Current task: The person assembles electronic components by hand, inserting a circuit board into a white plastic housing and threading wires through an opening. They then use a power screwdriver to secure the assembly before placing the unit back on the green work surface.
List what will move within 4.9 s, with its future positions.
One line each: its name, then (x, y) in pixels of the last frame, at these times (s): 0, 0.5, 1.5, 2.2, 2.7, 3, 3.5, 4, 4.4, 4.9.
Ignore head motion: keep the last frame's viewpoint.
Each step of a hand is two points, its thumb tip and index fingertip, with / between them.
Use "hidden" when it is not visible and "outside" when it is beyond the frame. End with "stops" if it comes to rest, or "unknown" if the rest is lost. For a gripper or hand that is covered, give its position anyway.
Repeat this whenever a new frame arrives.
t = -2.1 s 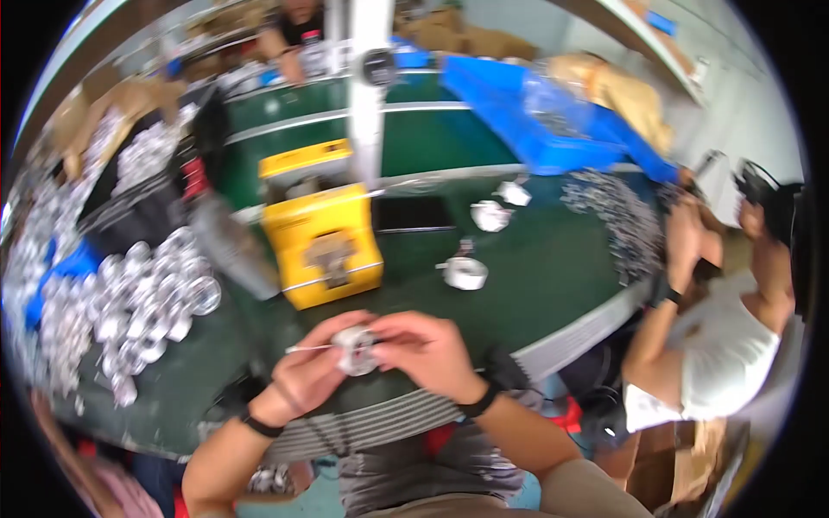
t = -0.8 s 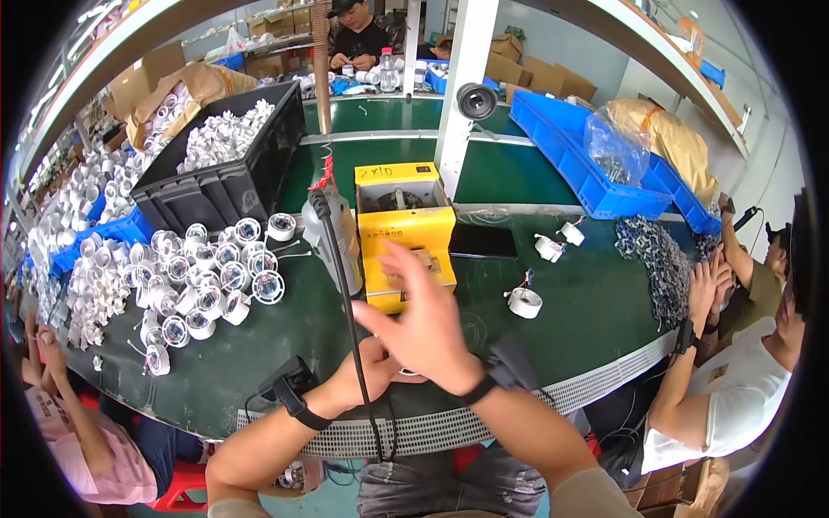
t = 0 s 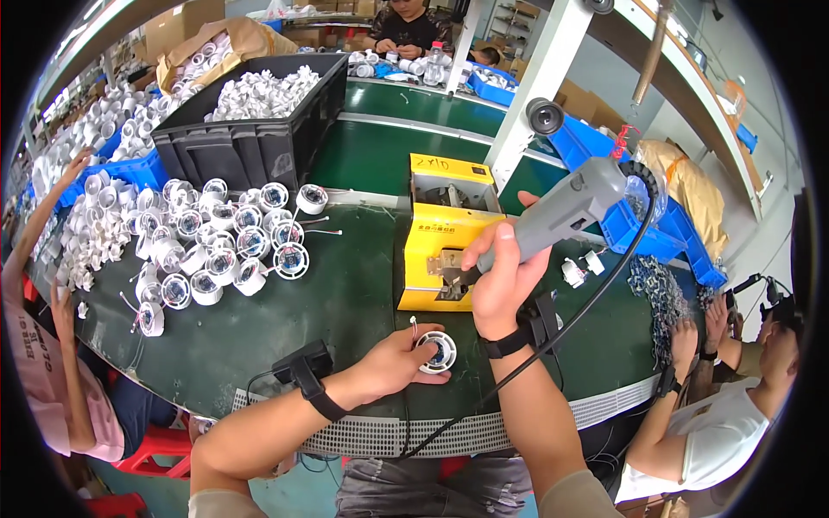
gray electric screwdriver: (554, 218) (546, 211) (528, 282) (483, 285) (400, 233) stops
white round housing with wired circuit board: (435, 352) (434, 351) (433, 347) (401, 356) (253, 289) hidden hidden hidden hidden hidden
white round housing with wired circuit board: (548, 320) (548, 320) (548, 320) (548, 320) (538, 325) (464, 362) (423, 378) (421, 348) (422, 347) (417, 358)
right hand: (507, 224)/(519, 195) (499, 220)/(510, 196) (486, 300)/(491, 262) (438, 319)/(442, 278) (520, 334)/(534, 323) (453, 383)/(470, 357) (435, 345)/(430, 325) (423, 368)/(422, 352) (424, 364)/(420, 353) (456, 339)/(446, 339)

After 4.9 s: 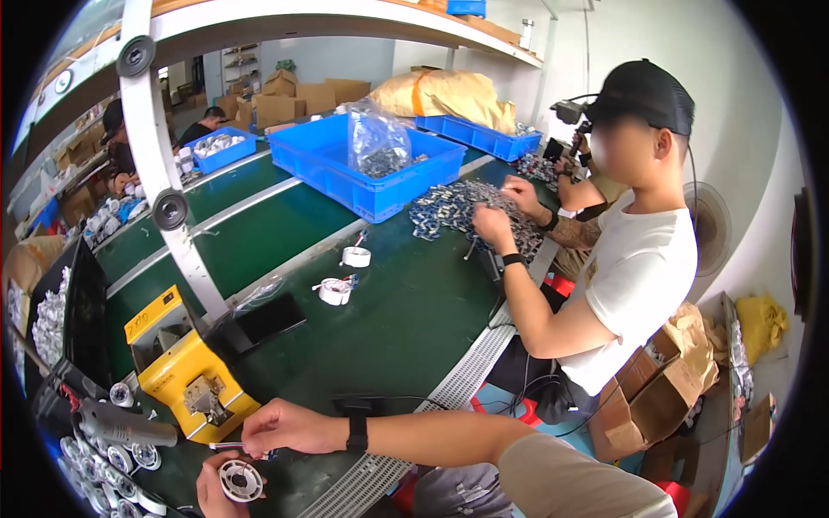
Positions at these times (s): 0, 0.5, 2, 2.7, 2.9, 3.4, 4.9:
gray electric screwdriver: (126, 426) (126, 426) (126, 426) (126, 426) (126, 426) (142, 386) (171, 373)
white round housing with wired circuit board: (241, 479) (236, 466) (236, 460) (241, 464) (250, 465) (253, 467) (246, 451)
left hand: (205, 462)/(230, 451) (206, 450)/(239, 437) (230, 460)/(232, 425) (242, 466)/(235, 428) (264, 458)/(252, 427) (253, 451)/(254, 430) (251, 442)/(251, 424)
right hand: (250, 449)/(249, 450) (269, 456)/(271, 448) (263, 455)/(254, 442) (261, 460)/(247, 440) (260, 446)/(248, 434) (161, 426)/(155, 368) (195, 375)/(193, 332)

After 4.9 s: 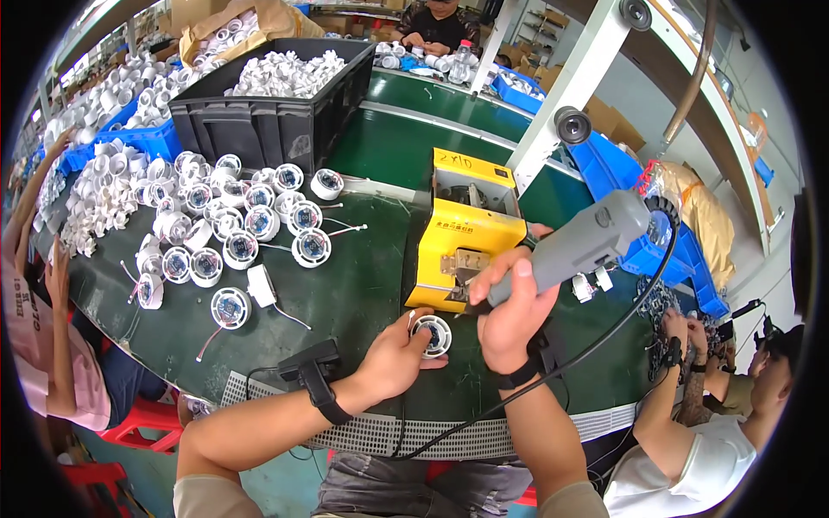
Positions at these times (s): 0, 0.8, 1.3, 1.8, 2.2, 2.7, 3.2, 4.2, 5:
gray electric screwdriver: (570, 250) (534, 280) (524, 274) (419, 220) stops
white round housing with wired circuit board: (430, 335) (429, 336) (428, 334) (303, 257) (257, 218) stops
white round housing with wired circuit board: (583, 287) (583, 287) (583, 287) (583, 287) (560, 298) (484, 358) (432, 333) (415, 338) (425, 329)
white round housing with wired circuit board: (602, 278) (602, 278) (602, 278) (602, 278) (587, 286) (523, 336) (531, 343) stops
left hand: (428, 329)/(434, 315) (429, 328)/(437, 317) (428, 327)/(435, 316) (326, 288)/(321, 241) (354, 333)/(343, 320) (437, 401)/(462, 359) (440, 355)/(453, 306) (413, 305)/(444, 313) (420, 317)/(442, 297)
right hand: (521, 257)/(533, 224) (482, 299)/(494, 255) (474, 301)/(481, 257) (546, 264)/(550, 243) (564, 282)/(566, 288) (468, 378)/(496, 345) (460, 331)/(450, 306) (453, 363)/(457, 359) (463, 353)/(468, 335)

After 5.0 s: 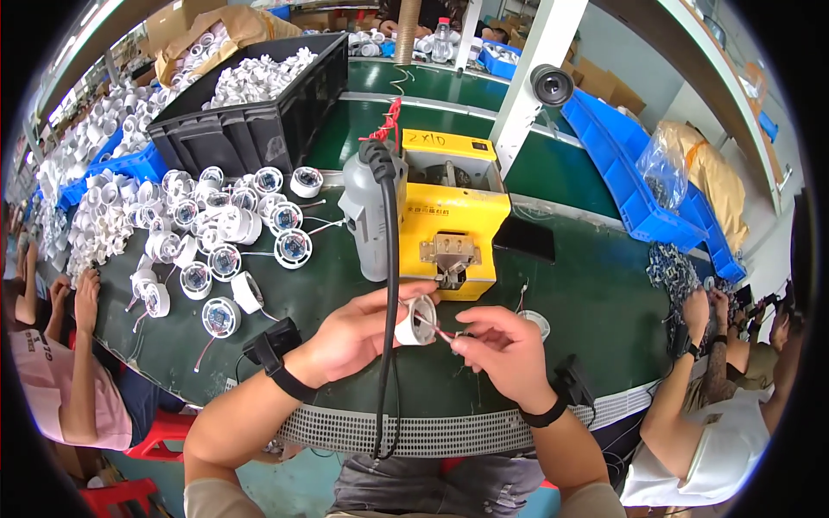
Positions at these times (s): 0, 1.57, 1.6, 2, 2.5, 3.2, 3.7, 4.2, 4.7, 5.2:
gray electric screwdriver: (373, 212) (373, 212) (373, 212) (389, 201) (552, 195) (554, 242) (509, 263) (492, 272) (366, 214) (366, 214)
white round housing with wired circuit board: (416, 320) (430, 342) (429, 342) (417, 353) (422, 333) (422, 328) (420, 330) (419, 334) (266, 195) (266, 195)
white round housing with wired circuit board: (532, 325) (532, 325) (532, 325) (532, 325) (532, 325) (532, 325) (532, 325) (532, 325) (521, 333) (433, 356)
left hand: (403, 309)/(430, 284) (444, 343)/(450, 300) (441, 339)/(450, 307) (424, 331)/(439, 316) (425, 327)/(433, 313) (424, 321)/(432, 311) (425, 321)/(432, 312) (423, 326)/(431, 315) (332, 312)/(322, 278) (439, 380)/(449, 321)
right hand: (457, 343)/(461, 323) (442, 330)/(444, 308) (442, 324)/(444, 304) (370, 263)/(413, 196) (501, 200)/(519, 168) (497, 244)/(513, 210) (455, 280)/(474, 238) (432, 299)/(452, 258) (506, 344)/(527, 317) (451, 328)/(469, 311)

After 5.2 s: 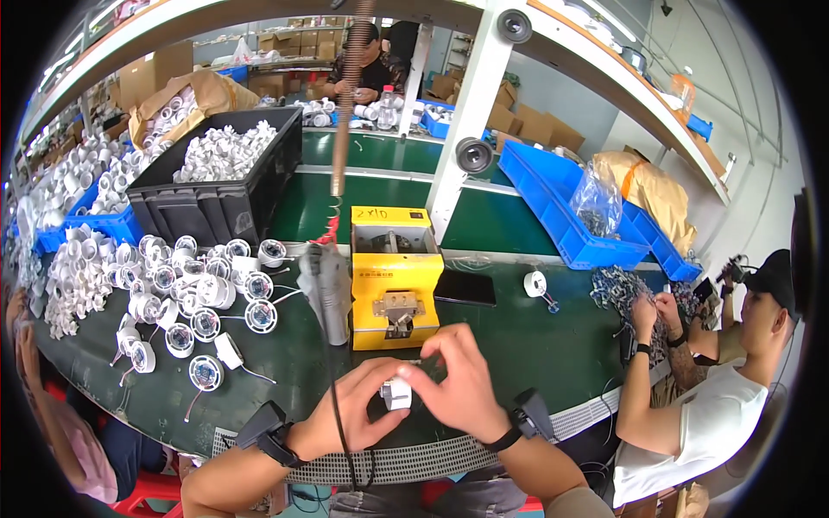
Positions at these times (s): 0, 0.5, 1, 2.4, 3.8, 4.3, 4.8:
gray electric screwdriver: (328, 290) (328, 290) (328, 290) (328, 290) (475, 250) (468, 259) (446, 307)
white round housing with wired circuit board: (396, 392) (383, 375) (386, 384) (391, 376) (388, 375) stops
left hand: (405, 414)/(406, 363) (388, 400)/(393, 350) (371, 362)/(399, 361) (382, 382)/(400, 342) (386, 370)/(389, 357) (383, 365)/(388, 356) (384, 363)/(393, 358)
right hand: (409, 369)/(422, 354) (419, 369)/(411, 369) (408, 404)/(415, 401) (401, 387)/(404, 373) (451, 251)/(459, 225) (440, 265)/(446, 246) (413, 321)/(419, 289)

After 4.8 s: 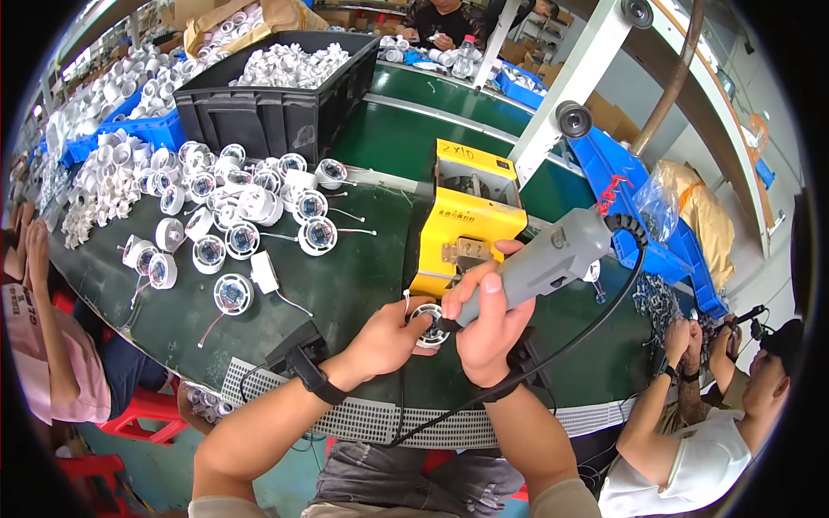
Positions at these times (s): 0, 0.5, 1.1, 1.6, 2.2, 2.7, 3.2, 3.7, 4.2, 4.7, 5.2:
gray electric screwdriver: (536, 267) (530, 265) (417, 208) stops
white round housing with wired circuit board: (429, 325) (432, 325) (311, 247) stops
white round housing with wired circuit board: (591, 271) (591, 271) (591, 271) (575, 263) (550, 263) (434, 335) (427, 342) (430, 336) (432, 328) (432, 317) (441, 332)
left hand: (431, 315)/(439, 310) (436, 314)/(441, 310) (189, 230)/(173, 179) (45, 346)/(30, 315) (420, 335)/(415, 332) (434, 364)/(457, 295) (424, 372)/(450, 291) (420, 310)/(444, 309) (421, 317)/(447, 302) (420, 309)/(442, 295) (433, 332)/(460, 301)
right hand: (491, 275)/(498, 242) (482, 280)/(487, 251) (567, 257)/(574, 251) (573, 273)/(589, 264) (542, 281)/(568, 259) (473, 326)/(462, 301) (465, 332)/(453, 329) (459, 352)/(473, 351) (458, 336)/(459, 335) (471, 332)/(473, 318) (456, 345)/(455, 327)

